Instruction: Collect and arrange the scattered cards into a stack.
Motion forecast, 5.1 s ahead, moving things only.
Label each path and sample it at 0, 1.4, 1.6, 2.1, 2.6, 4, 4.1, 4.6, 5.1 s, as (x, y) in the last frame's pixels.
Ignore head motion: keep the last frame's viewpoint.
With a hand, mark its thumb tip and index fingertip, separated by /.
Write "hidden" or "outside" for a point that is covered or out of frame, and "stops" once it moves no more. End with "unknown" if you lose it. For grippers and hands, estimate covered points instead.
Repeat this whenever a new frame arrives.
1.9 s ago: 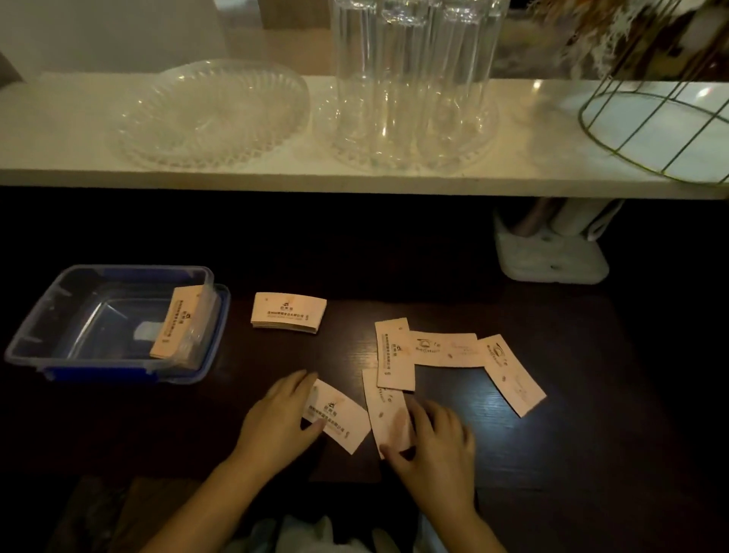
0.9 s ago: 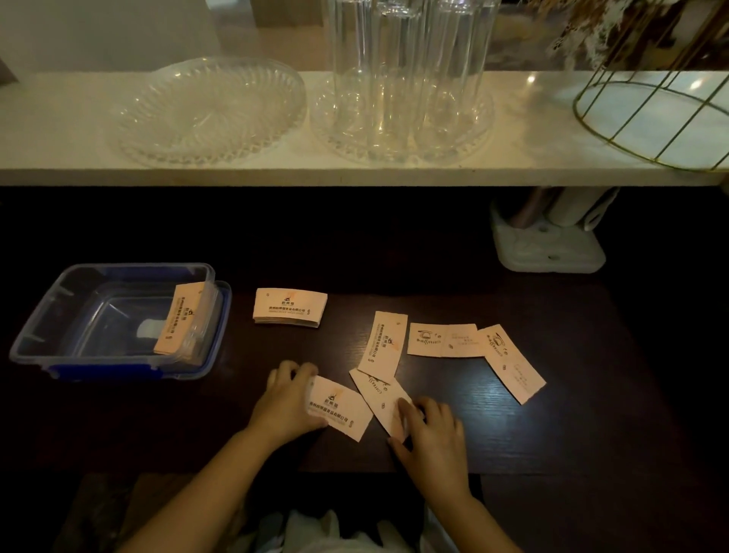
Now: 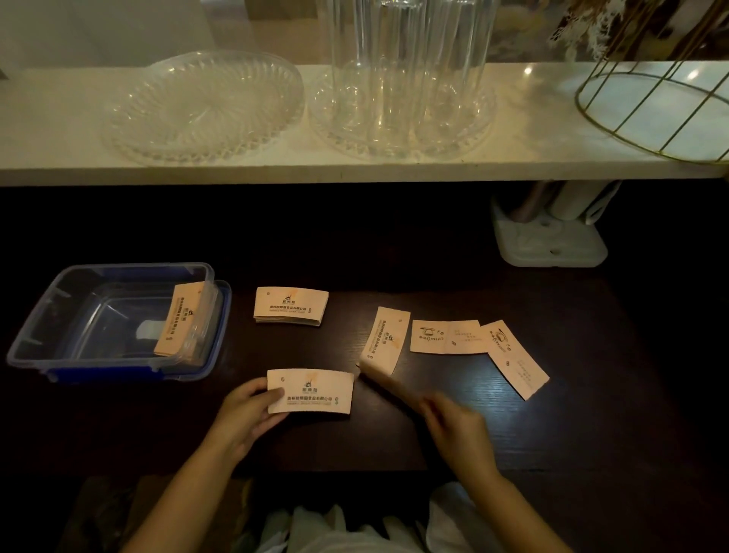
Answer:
tan printed card: (311, 391) (279, 367) (292, 366) (314, 359) (334, 358) (330, 361) (323, 362) (325, 355) (343, 345)
tan printed card: (393, 387) (290, 395) (300, 394) (323, 386) hidden hidden hidden hidden hidden
tan printed card: (386, 341) (386, 332) (394, 358) (404, 356) (345, 391) hidden hidden hidden hidden
tan printed card: (447, 336) (447, 336) (447, 336) (447, 336) (445, 336) (343, 402) (337, 401) (335, 394) (351, 381)
tan printed card: (515, 358) (515, 358) (515, 358) (515, 358) (515, 358) (515, 358) (519, 351) (486, 356) (472, 359)
left hand: (283, 393)/(285, 382) (254, 394)/(256, 380) (266, 392)/(270, 378) (293, 380)/(298, 369) (314, 391)/(316, 376) (314, 405)/(311, 384) (309, 404)/(306, 386) (309, 396)/(308, 378) (326, 383)/(327, 363)
right hand: (420, 413)/(415, 399) (363, 378)/(372, 358) (394, 400)/(405, 364) (414, 391)/(431, 350) (433, 362)/(445, 312) (409, 364)/(426, 331) (468, 365)/(490, 327) (496, 385)/(502, 361) (498, 381)/(497, 373)

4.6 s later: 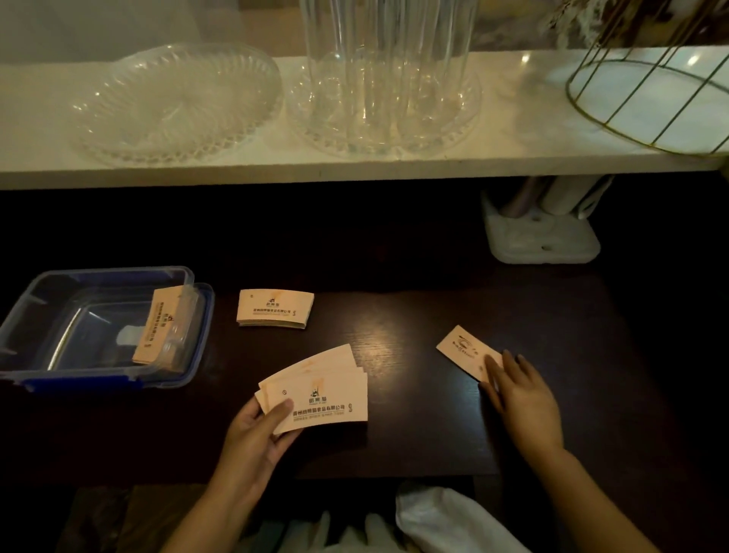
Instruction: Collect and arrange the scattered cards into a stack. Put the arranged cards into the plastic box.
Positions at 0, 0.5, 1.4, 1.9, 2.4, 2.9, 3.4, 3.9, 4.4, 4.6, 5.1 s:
tan printed card: (308, 360) (325, 350) hidden hidden hidden hidden hidden hidden hidden hidden hidden
tan printed card: (319, 400) (335, 387) hidden hidden hidden hidden hidden hidden hidden hidden hidden
tan printed card: (475, 357) (460, 361) (347, 400) (339, 404) (335, 395) (270, 300) (269, 309) (273, 331) (267, 343) (265, 348) (257, 363)
small stack of tan cards: (275, 308) (275, 308) (275, 308) (275, 308) (275, 308) (276, 315) (277, 321) (284, 325) (302, 361) (301, 369) (273, 364)
left hand: (290, 404)/(289, 384) (308, 390)/(309, 369) (317, 383)/(324, 376) (308, 377)/(321, 370) (318, 397)/(316, 374) (245, 303)/(238, 293) (258, 322)/(254, 309) (242, 314)/(257, 306) (268, 347)/(277, 333) (269, 353)/(280, 339) (252, 366)/(247, 341)
right hand: (485, 387)/(491, 362) (486, 384)/(485, 375) (375, 399)/(377, 338) (369, 398)/(369, 358) (371, 401)/(370, 373) (299, 313)/(319, 294) (300, 323)/(308, 306) (307, 345)/(307, 290) (322, 378)/(331, 330) (322, 376)/(321, 339) (293, 375)/(295, 355)

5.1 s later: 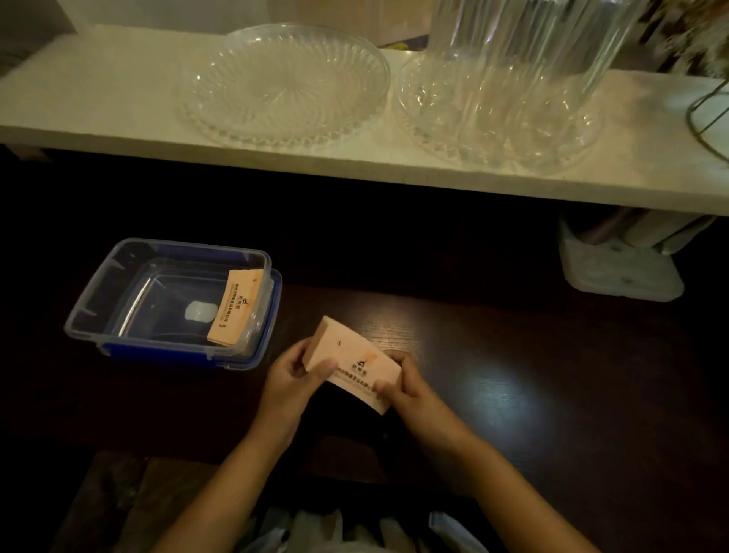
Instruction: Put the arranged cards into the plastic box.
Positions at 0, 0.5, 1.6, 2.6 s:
tan printed card: (354, 365) (288, 364) (193, 301) (211, 310)
small stack of tan cards: (354, 365) (288, 364) (191, 300) (210, 310)
left hand: (339, 365)/(330, 338) (268, 340)/(267, 323) (187, 300)/(186, 296) (201, 304)/(210, 305)
right hand: (374, 379)/(375, 358) (292, 352)/(289, 343) (220, 320)/(237, 306) (224, 317)/(230, 291)

